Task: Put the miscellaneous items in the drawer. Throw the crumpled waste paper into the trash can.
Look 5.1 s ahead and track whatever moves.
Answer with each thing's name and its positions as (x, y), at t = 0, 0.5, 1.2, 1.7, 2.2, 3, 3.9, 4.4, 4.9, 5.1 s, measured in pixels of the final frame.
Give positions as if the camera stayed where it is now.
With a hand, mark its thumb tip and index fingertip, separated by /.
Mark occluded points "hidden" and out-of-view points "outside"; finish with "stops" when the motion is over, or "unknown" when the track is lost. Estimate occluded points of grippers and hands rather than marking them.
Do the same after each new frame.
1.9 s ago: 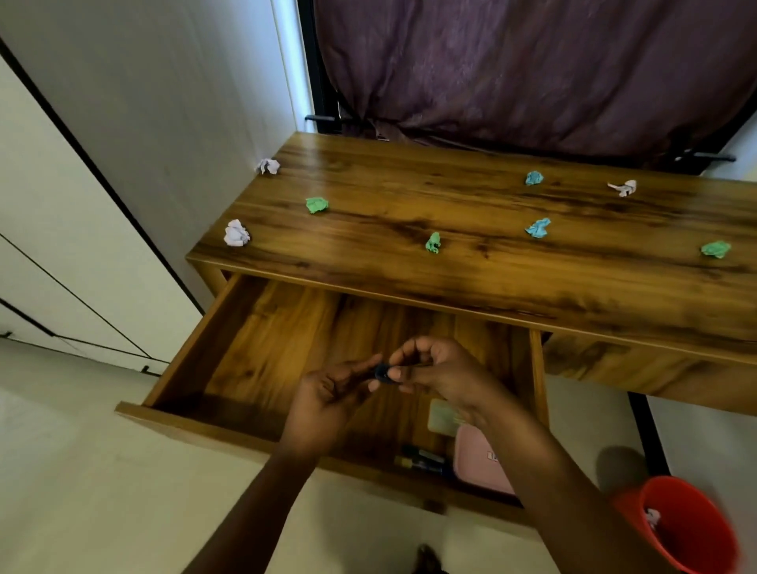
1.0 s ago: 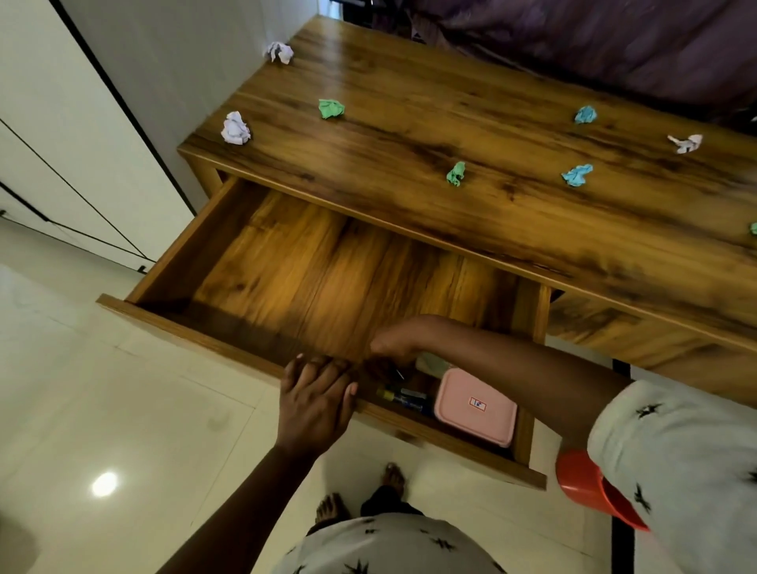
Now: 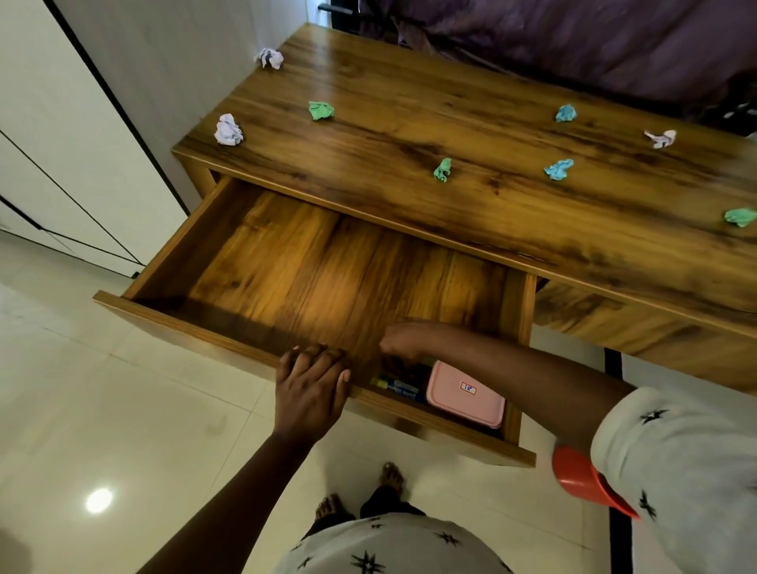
wooden drawer: (331, 305) (328, 304) (354, 260) (394, 244) (399, 242) hidden hidden hidden hidden hidden
large white crumpled paper ball: (228, 130) (228, 130) (228, 130) (228, 130) (228, 130) (229, 127) (232, 52) (257, 66) (269, 96) (264, 81)
small white crumpled paper: (270, 58) (270, 58) (270, 58) (270, 58) (270, 58) (270, 58) (268, 53) (257, 56) (276, 90) (273, 76)
green crumpled paper: (321, 110) (321, 110) (321, 110) (321, 110) (321, 110) (321, 110) (321, 110) (320, 110) (320, 110) (320, 94)
left hand: (343, 367)/(344, 358) (334, 387)/(329, 350) (372, 296)/(363, 249) (390, 230)/(384, 185) (387, 230)/(387, 189) (188, 89)/(198, 86) (229, 28)/(241, 34) (258, 30)/(279, 38) (275, 65)/(290, 57) (256, 55)/(278, 56)
right hand: (402, 357)/(391, 357) (392, 369)/(409, 343) (400, 304)/(443, 271) (428, 271)/(446, 219) (428, 270)/(446, 218) (222, 129)/(227, 111) (271, 54)/(272, 45) (268, 61)/(265, 60) (315, 114)/(317, 99) (314, 95)/(320, 85)

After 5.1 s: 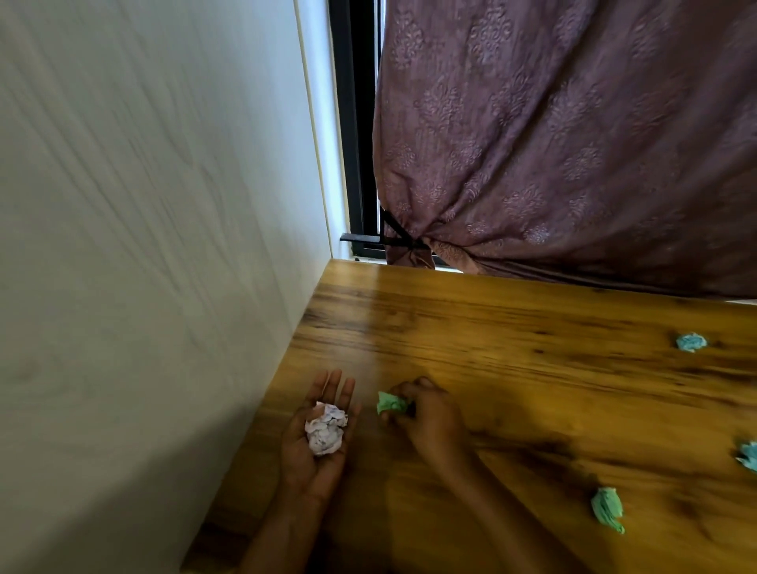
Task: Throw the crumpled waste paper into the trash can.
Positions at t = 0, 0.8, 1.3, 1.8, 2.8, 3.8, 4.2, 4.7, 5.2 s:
large white crumpled paper ball: (324, 438) (479, 477) (637, 529) (754, 521) (670, 412) outside outside outside outside
small white crumpled paper: (332, 415) (490, 461) (639, 503) (742, 493) hidden hidden hidden hidden hidden
green crumpled paper: (392, 404) (495, 437) (646, 481) outside hidden hidden hidden hidden hidden
green crumpled paper: (608, 508) (604, 507) (699, 466) (709, 455) (641, 371) hidden hidden hidden hidden
blue crumpled paper: (748, 456) (748, 456) (748, 456) (739, 465) (626, 397) (696, 419) outside outside outside
blue crumpled paper: (691, 342) (691, 342) (691, 342) (691, 342) (691, 342) outside outside outside hidden
left hand: (312, 410)/(332, 374) (479, 431)/(511, 403) (650, 479)/(635, 440) outside/(744, 446) (669, 375)/(674, 352) outside outside outside outside
right hand: (384, 409)/(387, 386) (606, 495)/(610, 461) (711, 484)/(721, 449) outside (750, 366)/(717, 340) outside outside outside outside

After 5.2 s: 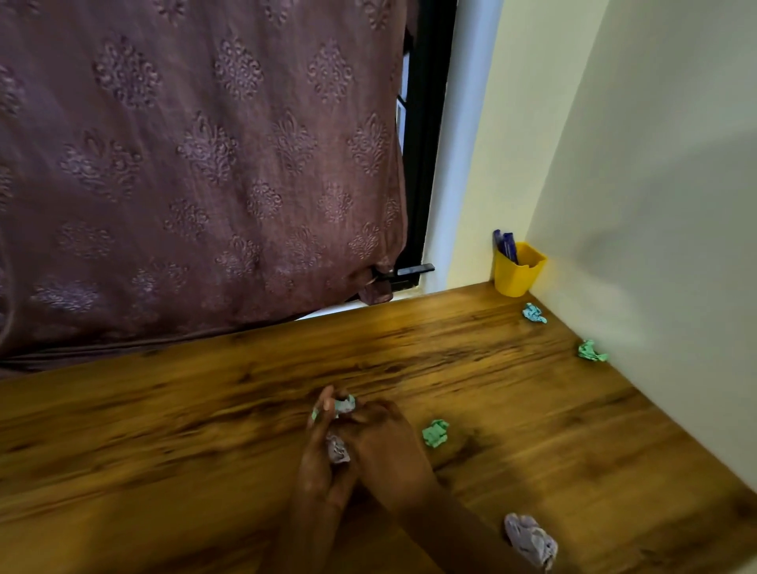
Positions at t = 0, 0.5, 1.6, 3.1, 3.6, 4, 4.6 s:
large white crumpled paper ball: (337, 450) (345, 497) outside (541, 406) (516, 387) (495, 372) (666, 486)
blue crumpled paper: (321, 447) (359, 479) outside (571, 390) (544, 369) (520, 353) (722, 482)
twisted white crumpled paper: (344, 405) (350, 454) outside (535, 382) (511, 366) (490, 354) (665, 451)
green crumpled paper: (435, 433) (433, 433) outside (542, 357) (518, 340) (497, 328) (666, 419)
large white crumpled paper ball: (531, 540) (531, 540) (518, 531) (552, 392) (528, 373) (508, 361) (679, 473)
blue crumpled paper: (535, 314) (535, 314) (535, 314) (535, 314) (535, 314) (523, 313) (697, 437)
left hand: (335, 398)/(337, 384) (359, 455)/(355, 422) outside/(434, 541) (557, 376)/(528, 349) (527, 360)/(507, 340) (506, 346)/(489, 327) (706, 450)/(653, 406)
right hand: (336, 460)/(327, 450) (425, 434)/(418, 411) (519, 542)/(521, 499) (583, 355)/(580, 337) (560, 313)/(563, 313) (522, 312)/(529, 298) (718, 439)/(702, 412)

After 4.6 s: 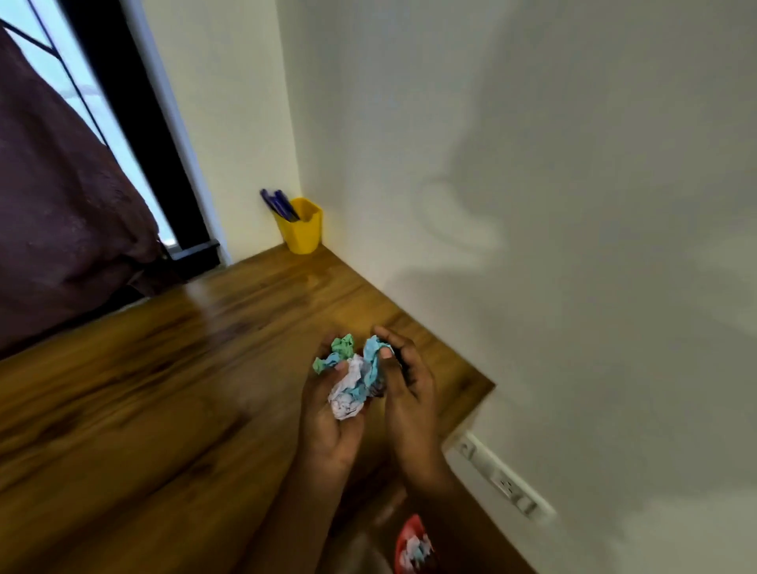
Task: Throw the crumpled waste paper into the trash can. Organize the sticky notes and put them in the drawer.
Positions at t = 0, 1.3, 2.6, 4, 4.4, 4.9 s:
left hand: (357, 367)/(350, 336) (435, 538)/(445, 553) outside outside outside outside
right hand: (384, 350)/(373, 330) (461, 556)/(446, 562) unknown

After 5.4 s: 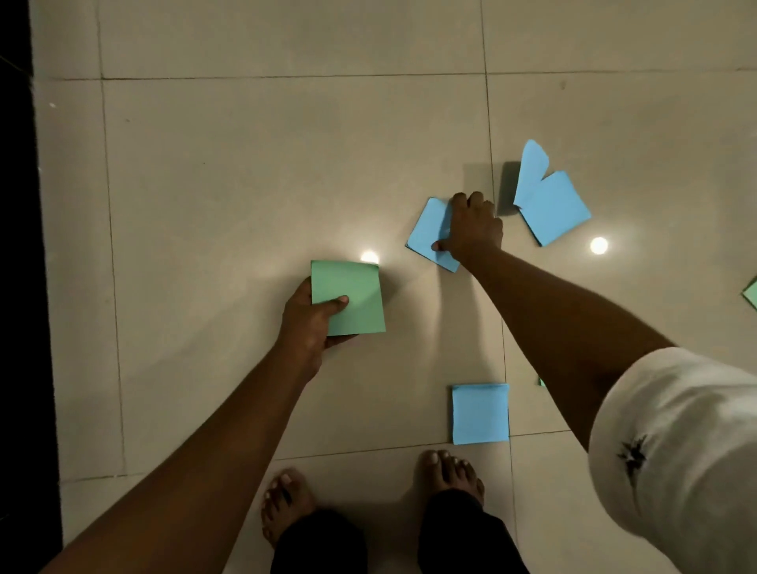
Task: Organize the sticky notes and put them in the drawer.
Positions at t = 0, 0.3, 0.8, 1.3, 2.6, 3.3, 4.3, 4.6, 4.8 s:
green sticky note: (348, 297) (357, 308) (418, 346) hidden hidden hidden hidden hidden hidden
blue sticky note: (436, 233) (435, 247) (475, 340) (449, 284) (491, 273) (533, 342) (486, 376) (491, 362) hidden
blue sticky note: (554, 207) (554, 207) (554, 207) (554, 207) (549, 208) (594, 341) hidden hidden hidden
green sticky note: (565, 362) (565, 362) (565, 362) (565, 362) (565, 362) (565, 362) (569, 352) (557, 373) (503, 376)
left hand: (346, 299)/(337, 273) (351, 308)/(346, 284) (402, 299)/(429, 312) (446, 282)/(439, 264) (484, 273)/(484, 259) (521, 342)/(512, 307) (483, 379)/(477, 360) (502, 367)/(496, 346) (512, 365)/(506, 353)
right hand: (435, 245)/(461, 204) (446, 248)/(458, 227) (498, 358)/(479, 319) (494, 202)/(487, 175) (550, 225)/(579, 208) (584, 367)/(578, 347) (583, 358)/(580, 361) (586, 379)/(578, 382) (529, 382)/(524, 401)

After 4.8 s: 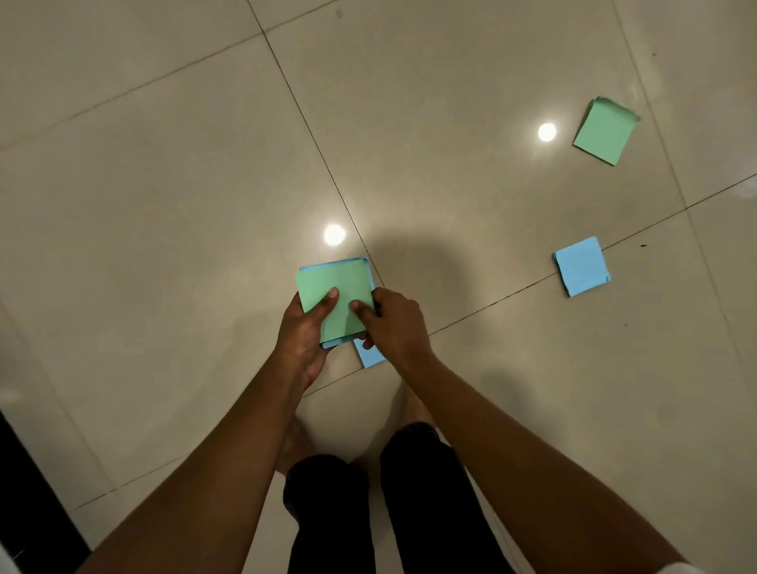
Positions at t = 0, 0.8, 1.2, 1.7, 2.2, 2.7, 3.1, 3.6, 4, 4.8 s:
green sticky note: (336, 301) (293, 343) (318, 314) hidden hidden hidden hidden hidden hidden hidden
blue sticky note: (369, 353) (370, 329) (371, 308) (478, 213) (548, 133) (587, 136) (631, 132) hidden hidden hidden
green sticky note: (606, 130) (606, 130) (606, 130) (606, 130) (599, 131) (645, 134) (646, 144) (543, 194) (521, 217) hidden
left hand: (334, 290)/(334, 281) (296, 344)/(292, 331) (311, 280)/(344, 287) (471, 204)/(457, 188) (546, 131)/(529, 128) (588, 131)/(565, 129) (648, 101)/(629, 125) (549, 185)/(539, 179) (527, 209)/(519, 203) unknown
right hand: (355, 297)/(362, 314) (385, 326)/(392, 328) (394, 303)/(395, 308) (592, 174)/(594, 182) (592, 141)/(619, 106) (657, 132)/(652, 122) (664, 132)/(658, 141) (581, 264)/(610, 253) (567, 272)/(608, 257) unknown

